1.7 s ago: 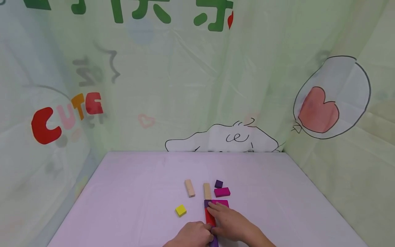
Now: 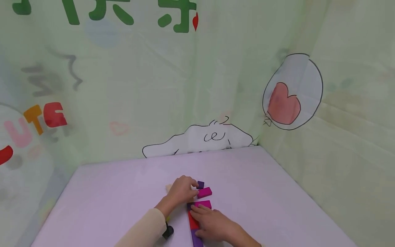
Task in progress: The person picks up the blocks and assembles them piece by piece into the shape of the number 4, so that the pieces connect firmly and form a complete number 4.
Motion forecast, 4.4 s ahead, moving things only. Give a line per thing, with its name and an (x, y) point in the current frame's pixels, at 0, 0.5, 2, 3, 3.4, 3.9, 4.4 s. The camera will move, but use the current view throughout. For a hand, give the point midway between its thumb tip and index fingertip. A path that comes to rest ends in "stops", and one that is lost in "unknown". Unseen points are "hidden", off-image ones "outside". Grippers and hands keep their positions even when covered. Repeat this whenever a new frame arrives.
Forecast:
magenta rectangular block: (204, 193) (204, 193) (184, 203) (179, 208) stops
left hand: (207, 190) (210, 193) (191, 203) (186, 208) (186, 208) (186, 205) (176, 213)

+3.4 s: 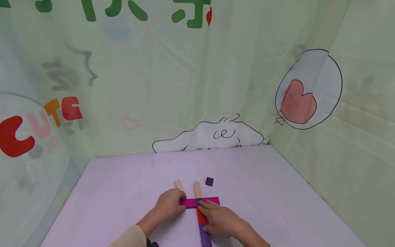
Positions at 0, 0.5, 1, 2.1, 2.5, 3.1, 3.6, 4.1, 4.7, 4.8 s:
left hand: (195, 204) (195, 202) (185, 208) (181, 205) (183, 202) (184, 203) (185, 203) (182, 192) (185, 182) (186, 182)

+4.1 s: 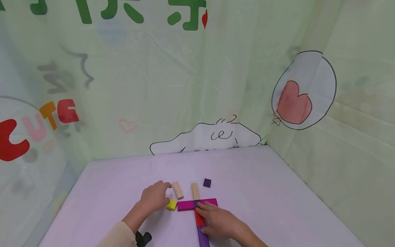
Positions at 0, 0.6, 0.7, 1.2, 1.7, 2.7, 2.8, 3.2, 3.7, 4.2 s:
left hand: (180, 194) (183, 183) (184, 184) (188, 188) (189, 192) (191, 186) (191, 186) (191, 188) stops

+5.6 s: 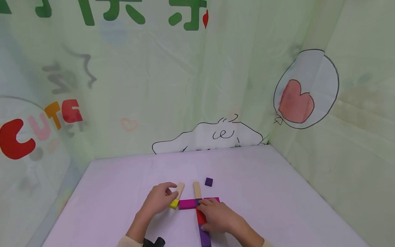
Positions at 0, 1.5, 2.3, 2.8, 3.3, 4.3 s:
dark purple cube: (209, 182) (209, 182) (208, 181) (193, 174) (184, 176) hidden
right hand: (207, 218) (213, 191) (218, 180) (202, 174) (192, 176) unknown

